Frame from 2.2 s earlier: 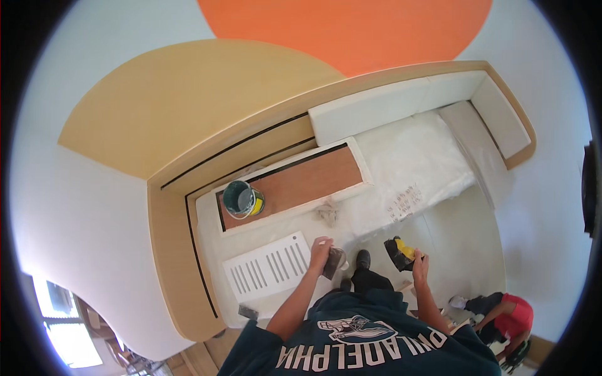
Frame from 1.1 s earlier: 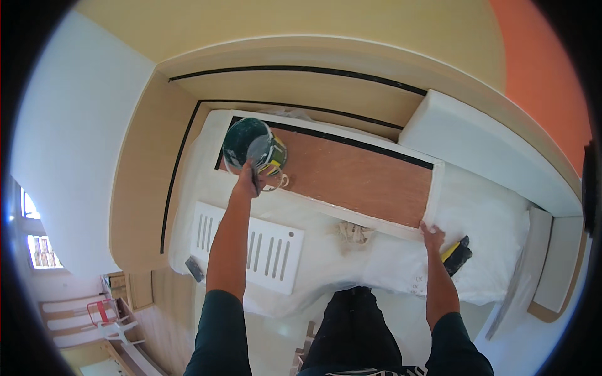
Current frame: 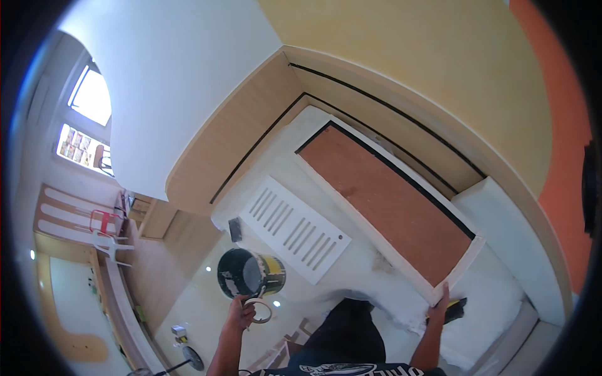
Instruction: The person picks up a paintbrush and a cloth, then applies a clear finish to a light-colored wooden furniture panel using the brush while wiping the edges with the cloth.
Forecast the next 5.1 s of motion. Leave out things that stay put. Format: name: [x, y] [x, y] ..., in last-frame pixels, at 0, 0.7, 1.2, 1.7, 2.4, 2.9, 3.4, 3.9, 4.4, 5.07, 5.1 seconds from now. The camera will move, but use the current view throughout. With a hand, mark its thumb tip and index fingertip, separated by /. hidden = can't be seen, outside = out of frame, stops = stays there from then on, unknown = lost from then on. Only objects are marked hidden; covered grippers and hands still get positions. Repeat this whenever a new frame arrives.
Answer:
green and yellow paint bucket: [250, 274] [174, 342] [174, 323] [149, 342] [156, 338] [135, 315] [114, 296] [104, 269] [95, 249] [91, 232] [91, 231]
white cushion with plywood back: [390, 202] [382, 105] [226, 91] [148, 213] [168, 272] [150, 226] [106, 160] [108, 145] [128, 128] [144, 163] [145, 164]
masking tape roll: [258, 311] [242, 324] hidden hidden hidden hidden hidden hidden hidden hidden hidden
wide metal putty scraper: hidden [237, 330] [217, 344] [205, 353] hidden hidden [154, 315] hidden hidden [114, 253] [115, 252]
left hand: [245, 295]/[251, 300] [220, 322]/[227, 319] [210, 308]/[210, 301] [196, 351]/[197, 345] [198, 359]/[197, 354] [175, 330]/[177, 325] [150, 312]/[153, 308] [134, 288]/[138, 284] [121, 269]/[124, 267] [112, 250]/[116, 248] [113, 249]/[116, 248]
right hand: [448, 285]/[442, 282] [537, 221]/[538, 132] unknown

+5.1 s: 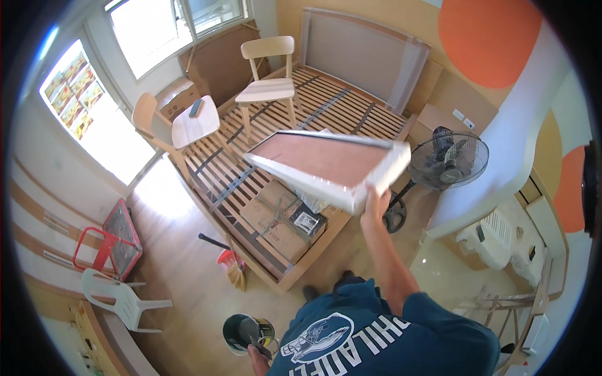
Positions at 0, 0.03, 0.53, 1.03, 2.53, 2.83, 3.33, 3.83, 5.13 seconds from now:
green and yellow paint bucket: [248, 335] [249, 332] [248, 324] [253, 298] [427, 280] [457, 271] [483, 260] [506, 254] [502, 246]
white cushion with plywood back: [325, 164] [327, 165] [325, 178] [418, 200] stops
masking tape roll: hidden hidden hidden hidden hidden hidden [477, 278] hidden [503, 271]
wide metal putty scraper: [262, 351] [262, 349] hidden hidden hidden hidden [476, 273] [504, 277] [502, 270]
left hand: [250, 346]/[261, 339] [249, 343]/[260, 338] [245, 334]/[256, 336] [243, 311]/[249, 317] [419, 282]/[417, 286] [451, 272]/[451, 276] [480, 265]/[480, 268] [507, 262]/[502, 268] [505, 257]/[499, 259]
right hand: [370, 184]/[382, 182] [370, 196]/[382, 195] [355, 250]/[354, 250] [381, 276]/[377, 279] [429, 374]/[422, 373] [453, 361]/[450, 360] [460, 344]/[455, 346] [506, 309]/[505, 309] [506, 287]/[502, 291]

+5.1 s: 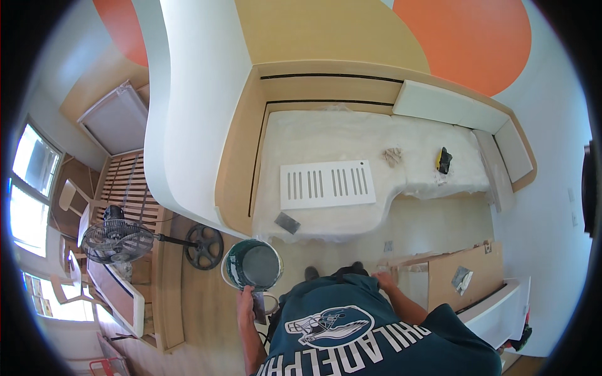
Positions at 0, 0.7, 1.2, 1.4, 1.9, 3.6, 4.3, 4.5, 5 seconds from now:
green and yellow paint bucket: [252, 266] [249, 266] [307, 240] [370, 232] [509, 245] [507, 263] stops
masking tape roll: [267, 304] [255, 304] [282, 279] [326, 259] hidden hidden [437, 283] [442, 315] outside
wide metal putty scraper: [259, 306] [247, 308] [269, 282] [315, 260] [484, 245] hidden [435, 264] [446, 262] [438, 268]
left hand: [251, 287]/[252, 288] [242, 286]/[242, 286] [284, 254]/[279, 254] [343, 235]/[335, 231] [496, 238]/[491, 244] unknown
right hand: [372, 273]/[371, 279] [363, 280]/[364, 280] [377, 285]/[374, 282] [404, 288]/[402, 283] [411, 307]/[410, 304] [386, 229]/[386, 224] [440, 299]/[437, 294] [437, 326]/[436, 321] outside

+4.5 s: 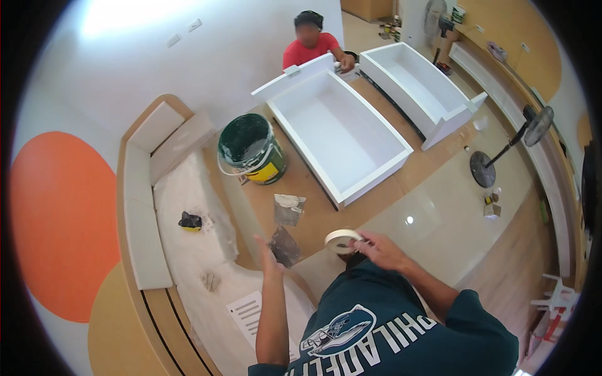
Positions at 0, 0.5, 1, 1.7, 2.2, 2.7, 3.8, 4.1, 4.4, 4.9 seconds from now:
masking tape roll: [343, 242] [432, 164] hidden hidden hidden hidden hidden hidden hidden hidden
narrow dark metal scraper: [320, 351] [320, 351] [320, 351] [320, 351] [320, 351] [320, 351] [335, 348] [327, 349] [313, 346] [362, 301]
white slotted panel: [247, 318] [247, 318] [247, 318] [247, 318] [247, 318] [264, 336] [227, 365] [237, 364] [305, 316] [352, 232]
left hand: [257, 236]/[271, 241] [280, 251]/[273, 252] [294, 264]/[274, 268] [322, 357]/[323, 353] [309, 354]/[312, 357] [301, 359]/[307, 357] [336, 340]/[345, 339] [335, 342]/[336, 351] [323, 342]/[318, 349] [374, 299]/[359, 308]
right hand: [357, 244]/[352, 243] [439, 170]/[434, 169] [425, 158]/[428, 151] [337, 257]/[341, 255] [276, 287]/[270, 282] [254, 293]/[252, 283] [254, 365]/[250, 358] [274, 365]/[268, 354] [341, 317]/[330, 306] [369, 228]/[365, 219]

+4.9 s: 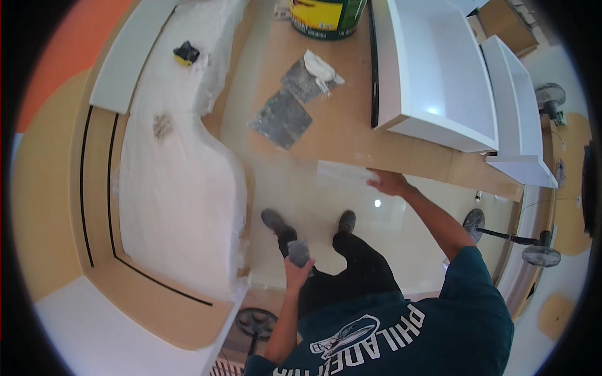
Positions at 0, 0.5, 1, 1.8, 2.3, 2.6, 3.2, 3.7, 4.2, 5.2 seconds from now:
narrow dark metal scraper: [299, 254] [312, 261] [341, 248] [343, 132] [342, 112] stops
translucent plastic sheet: [174, 188] [174, 188] [174, 188] [174, 188] [174, 188] [174, 188] [174, 188] [166, 208] [172, 215] [179, 195]
left hand: [312, 260]/[289, 256] [314, 261]/[306, 263] [336, 249]/[335, 248] [345, 153]/[325, 134] [350, 158]/[327, 132] [246, 251]/[238, 251] [206, 276]/[206, 281] [201, 270]/[196, 270] [241, 275]/[234, 272] [167, 253]/[187, 253]
right hand: [366, 183]/[369, 171] [370, 170]/[372, 164] [373, 165]/[375, 159] [373, 154]/[375, 148] unknown

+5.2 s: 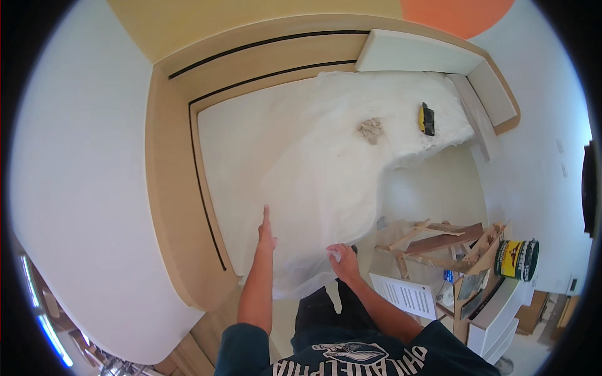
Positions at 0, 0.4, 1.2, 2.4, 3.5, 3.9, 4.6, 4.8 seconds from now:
translucent plastic sheet: [315, 179] [317, 184] [325, 192] [374, 213] [344, 176] [372, 158] [374, 155] [370, 167]
crumpled beige rag: [371, 130] [371, 130] [371, 130] [371, 130] [371, 130] [371, 130] [393, 133] [385, 127]
left hand: [268, 207]/[269, 220] [258, 183]/[260, 188] [396, 268]/[404, 250] [415, 285]/[412, 267] [373, 161]/[350, 126] [291, 185]/[269, 152] [126, 305]/[102, 280] [111, 354]/[84, 336]
right hand: [331, 255]/[330, 249] [329, 269]/[329, 266] [415, 212]/[419, 204] [459, 237]/[460, 226] [380, 195]/[378, 192] [369, 151]/[373, 143] [402, 121]/[399, 121] [382, 117]/[377, 119]

